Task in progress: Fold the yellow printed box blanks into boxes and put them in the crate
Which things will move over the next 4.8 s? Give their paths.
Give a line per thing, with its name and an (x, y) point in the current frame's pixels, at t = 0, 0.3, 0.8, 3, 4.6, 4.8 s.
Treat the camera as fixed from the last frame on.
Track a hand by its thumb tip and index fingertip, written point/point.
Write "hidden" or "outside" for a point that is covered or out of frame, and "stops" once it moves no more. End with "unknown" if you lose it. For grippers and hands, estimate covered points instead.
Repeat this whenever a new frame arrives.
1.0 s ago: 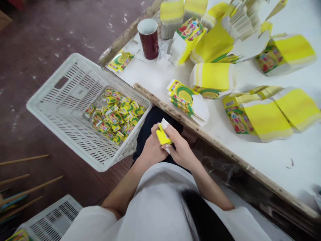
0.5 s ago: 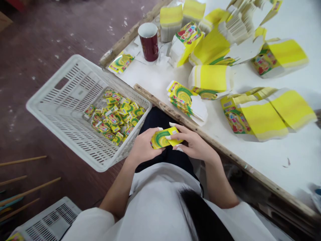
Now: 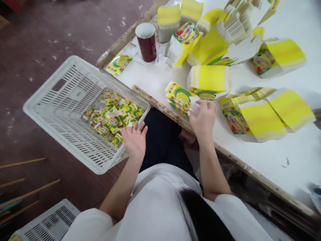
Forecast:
yellow printed box blank: (183, 98) (179, 96) (157, 117) (156, 139) hidden hidden
yellow printed box blank: hidden hidden (184, 98) (184, 98) (181, 95) (160, 116)
left hand: (119, 126)/(134, 124) (146, 127)/(147, 125) (145, 136)/(151, 122) unknown
right hand: (188, 110)/(192, 104) (186, 110)/(189, 103) (171, 128)/(174, 122) (163, 141)/(151, 132) (185, 110)/(191, 106) (170, 131)/(175, 124)

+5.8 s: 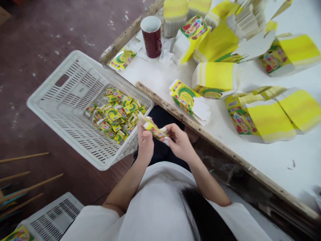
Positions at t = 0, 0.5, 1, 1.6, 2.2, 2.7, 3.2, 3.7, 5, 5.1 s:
yellow printed box blank: (153, 129) (165, 136) (176, 136) (173, 133) (167, 132) hidden hidden hidden hidden hidden
yellow printed box blank: (188, 98) (188, 98) (188, 98) (188, 98) (188, 98) (184, 96) (168, 111) (155, 129) (174, 136) (175, 138)
left hand: (144, 130)/(155, 124) (170, 153)/(157, 121) (176, 148)/(170, 131) (170, 144)/(167, 126) (169, 143)/(162, 127) (133, 120)/(142, 120) (157, 129)/(163, 117) (157, 127)/(161, 123) (173, 145)/(171, 130) (170, 146)/(173, 130)
right hand: (160, 139)/(161, 135) (175, 140)/(168, 144) (177, 129)/(189, 111) (175, 133)/(168, 119) (171, 138)/(175, 117) (191, 107)/(194, 104) (182, 126)/(183, 120) (161, 145)/(165, 136) (175, 138)/(161, 128) (175, 139)/(163, 127)

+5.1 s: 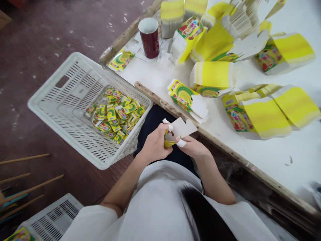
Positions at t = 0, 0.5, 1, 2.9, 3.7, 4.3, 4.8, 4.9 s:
yellow printed box blank: (174, 135) (168, 133) (168, 130) hidden hidden hidden hidden hidden
yellow printed box blank: (186, 98) (186, 98) (186, 98) (153, 127) (167, 134) (168, 134) (167, 132) (169, 129)
left hand: (169, 144)/(171, 128) (167, 140)/(164, 122) (167, 142)/(166, 125) unknown
right hand: (174, 137)/(162, 125) (174, 134)/(167, 121) (171, 140)/(167, 132) (159, 143)/(167, 132) (175, 137)/(169, 137) (172, 139)/(164, 123) (175, 137)/(168, 132) (176, 134)/(170, 127)

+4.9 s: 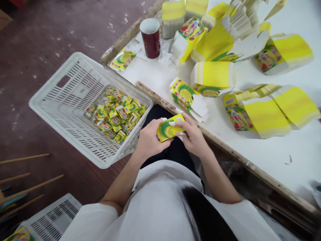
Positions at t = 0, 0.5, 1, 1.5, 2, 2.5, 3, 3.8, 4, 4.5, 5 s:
yellow printed box blank: (187, 96) (186, 93) (185, 93) (159, 113) (152, 127) (154, 123) (164, 126) (178, 135) (177, 135) (167, 131) (166, 132)
left hand: (170, 138)/(167, 121) (112, 120)/(131, 118) (169, 121)/(167, 117) (161, 109)/(170, 100) (137, 123)/(163, 118) (142, 118)/(164, 114) (159, 128)/(159, 122) (173, 144)/(172, 125) (173, 144)/(174, 127) (165, 139)/(163, 124) (169, 141)/(163, 125)
right hand: (177, 133)/(171, 126) (191, 106)/(197, 102) (189, 104)/(193, 101) (174, 131)/(177, 123) (155, 150)/(163, 135) (162, 140)/(169, 136) (173, 134)/(171, 130) (173, 131)/(167, 120) (177, 134)/(171, 116) (171, 134)/(169, 116) (167, 140)/(168, 125)

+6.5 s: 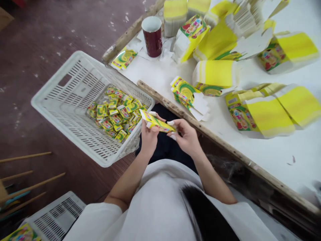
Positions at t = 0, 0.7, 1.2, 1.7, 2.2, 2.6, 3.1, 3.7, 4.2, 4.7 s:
yellow printed box blank: (157, 123) (171, 129) (169, 135) (169, 131) (170, 137) (146, 120) hidden hidden hidden hidden
yellow printed box blank: (189, 94) (189, 94) (189, 94) (189, 94) (189, 94) (189, 94) (186, 92) (160, 109) (154, 121) (164, 119)
left hand: (156, 123)/(159, 120) (176, 141)/(168, 121) (173, 141)/(166, 120) (171, 141)/(165, 116) (170, 145)/(169, 121) (152, 127)/(141, 111) (158, 127)/(148, 113) (157, 128)/(160, 109) (142, 125)/(160, 120) (142, 119)/(141, 110)
right hand: (165, 134)/(167, 127) (178, 133)/(190, 109) (172, 135)/(163, 126) (175, 137)/(168, 133) (173, 144)/(170, 140) (176, 123)/(178, 110) (188, 105)/(195, 98) (174, 122)/(178, 115) (160, 135)/(168, 127) (179, 127)/(175, 127)

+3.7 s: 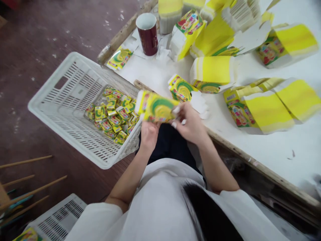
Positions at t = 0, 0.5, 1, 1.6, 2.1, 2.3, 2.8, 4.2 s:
yellow printed box blank: (157, 108) (152, 122) (162, 119) (170, 126) (170, 128) (168, 129) (166, 131) hidden
left hand: (155, 128)/(158, 109) (140, 126)/(159, 120) (140, 119)/(139, 110) (175, 139)/(160, 120) (172, 135)/(163, 122) (170, 137)/(161, 121) (172, 139)/(162, 122) (141, 124)/(124, 110)
right hand: (172, 121)/(176, 114) (159, 135)/(167, 126) (178, 126)/(174, 126) (178, 124)/(171, 112) (177, 129)/(175, 123) (173, 129)/(172, 114) (169, 137)/(158, 130) (195, 102)/(192, 99)

